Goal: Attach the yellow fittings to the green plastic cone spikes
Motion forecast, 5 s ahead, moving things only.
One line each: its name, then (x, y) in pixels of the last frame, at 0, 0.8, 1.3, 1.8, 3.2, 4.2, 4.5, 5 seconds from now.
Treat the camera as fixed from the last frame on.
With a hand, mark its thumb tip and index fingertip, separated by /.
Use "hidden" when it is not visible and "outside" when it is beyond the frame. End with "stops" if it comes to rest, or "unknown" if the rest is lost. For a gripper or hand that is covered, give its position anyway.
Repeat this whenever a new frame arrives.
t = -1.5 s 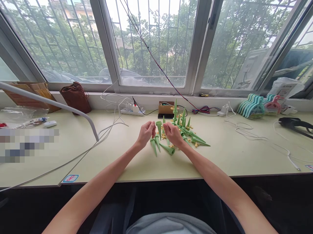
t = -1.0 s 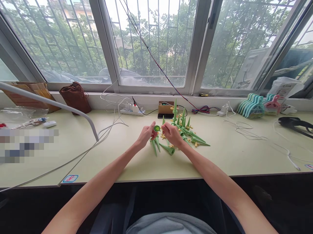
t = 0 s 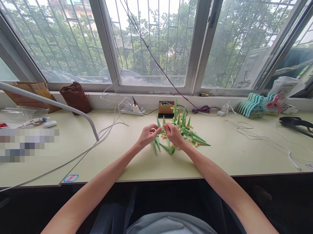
left hand: (163, 129)/(159, 133) (163, 130)/(159, 129) (161, 126)/(158, 127) (158, 122)/(159, 129) (163, 129)/(160, 126) (163, 131)/(159, 125) (163, 130)/(158, 124) (156, 122)/(158, 129)

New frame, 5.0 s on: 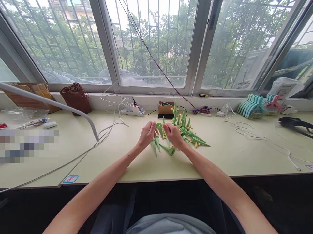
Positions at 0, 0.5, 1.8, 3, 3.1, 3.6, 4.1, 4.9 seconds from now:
left hand: (156, 122)/(158, 129) (157, 122)/(158, 139) (164, 132)/(162, 132) (160, 126)/(161, 136) (160, 127)/(160, 136) (163, 131)/(160, 131) (163, 129)/(160, 128) (159, 125)/(160, 137)

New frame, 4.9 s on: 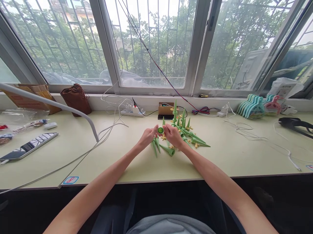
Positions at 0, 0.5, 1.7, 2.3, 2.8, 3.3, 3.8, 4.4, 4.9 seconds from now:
left hand: (159, 125)/(160, 138) (164, 131)/(158, 136) (162, 131)/(162, 130) (160, 126)/(160, 130) (159, 125)/(159, 131) (160, 127)/(159, 130) (162, 130)/(159, 129) (162, 131)/(161, 131) (161, 128)/(159, 126)

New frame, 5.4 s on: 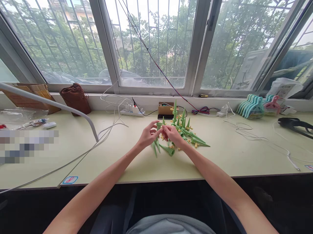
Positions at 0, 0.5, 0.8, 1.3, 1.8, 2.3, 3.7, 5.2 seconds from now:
green plastic cone spike: (159, 127) (159, 127) (159, 128) (159, 129) (158, 129) (158, 130) (158, 134) (159, 137)
left hand: (162, 130)/(160, 123) (163, 130)/(161, 122) (163, 130)/(162, 123) (164, 132)/(162, 124) (163, 133)/(162, 125) (165, 135)/(163, 124) (165, 138)/(164, 135) (159, 129)/(157, 134)

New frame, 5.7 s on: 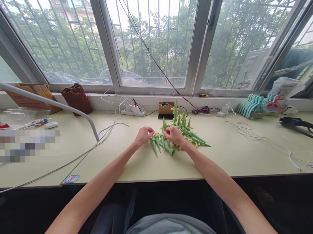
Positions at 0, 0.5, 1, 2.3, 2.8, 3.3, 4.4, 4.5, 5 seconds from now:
left hand: (154, 132)/(155, 134) (155, 135)/(155, 136) (154, 137)/(154, 137) (161, 130)/(160, 131) (162, 130)/(160, 132) (163, 132)/(160, 133) (162, 135)/(161, 135) (162, 135)/(161, 135) (161, 132)/(160, 134)
right hand: (164, 132)/(168, 137) (165, 132)/(168, 136) (165, 131)/(168, 135) (162, 127)/(165, 134) (161, 130)/(162, 133) (161, 130)/(161, 132) (165, 127)/(164, 130) stops

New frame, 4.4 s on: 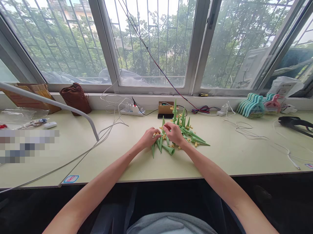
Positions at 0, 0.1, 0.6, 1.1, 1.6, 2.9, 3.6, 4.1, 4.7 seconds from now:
green plastic cone spike: (161, 143) (161, 143) (162, 141) (161, 138) (161, 137) (158, 136) stops
left hand: (161, 135)/(161, 135) (162, 135)/(161, 135) (161, 132)/(160, 133) (161, 130)/(158, 131) (160, 130)/(157, 131) (159, 126)/(157, 127) stops
right hand: (164, 127)/(163, 130) (164, 127)/(163, 130) (165, 125)/(165, 130) (166, 126)/(170, 132) (165, 127)/(169, 132) (161, 129)/(160, 130) (162, 129)/(161, 130) (161, 129)/(161, 130) (162, 126)/(164, 132)

